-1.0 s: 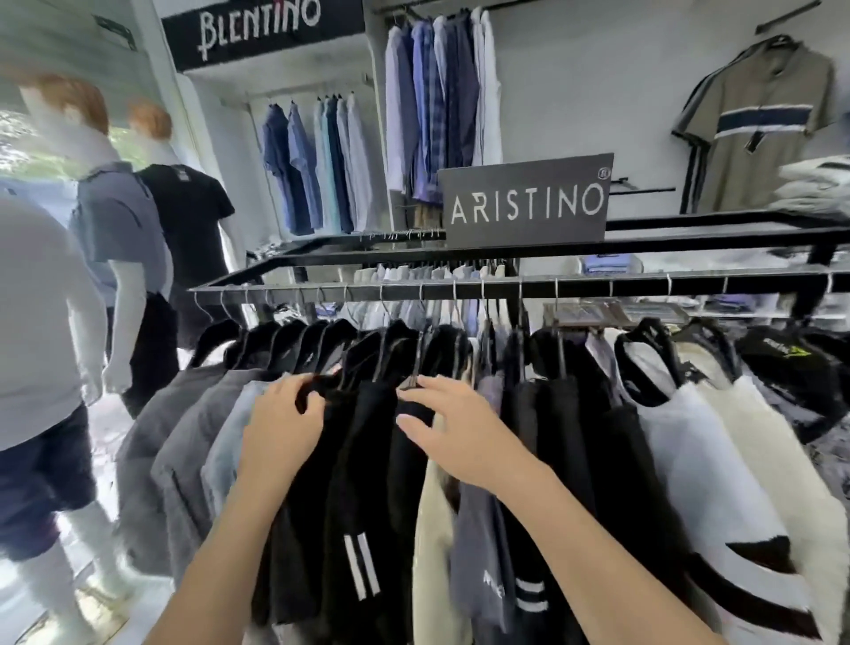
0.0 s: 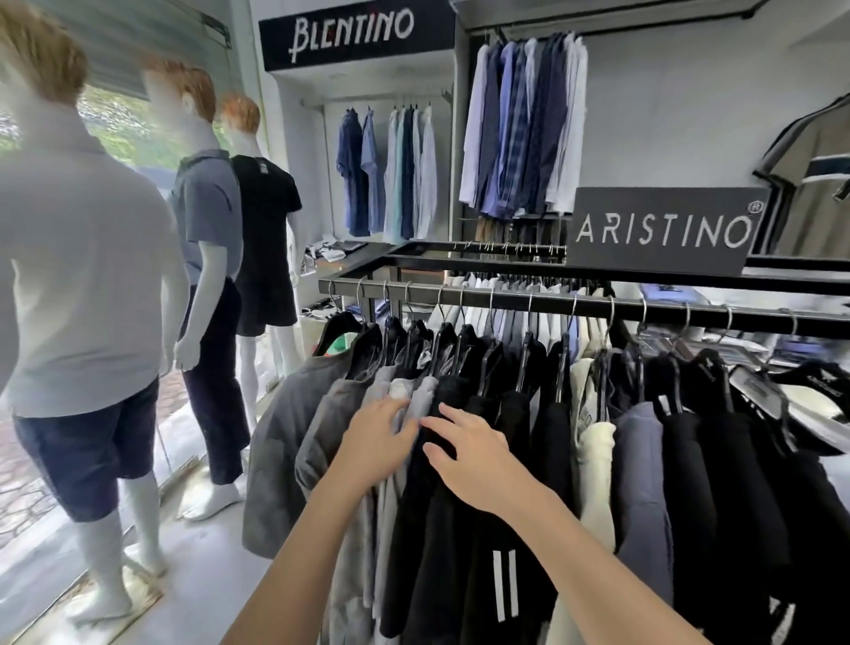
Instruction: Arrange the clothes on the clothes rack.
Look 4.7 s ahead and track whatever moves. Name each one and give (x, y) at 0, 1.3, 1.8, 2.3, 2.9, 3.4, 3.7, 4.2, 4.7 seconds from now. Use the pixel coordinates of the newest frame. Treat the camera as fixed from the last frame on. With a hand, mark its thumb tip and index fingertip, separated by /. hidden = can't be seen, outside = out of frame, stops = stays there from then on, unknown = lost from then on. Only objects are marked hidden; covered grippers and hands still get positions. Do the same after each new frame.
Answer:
left hand: (415, 415)/(411, 398) outside unknown
right hand: (427, 442)/(419, 412) outside unknown

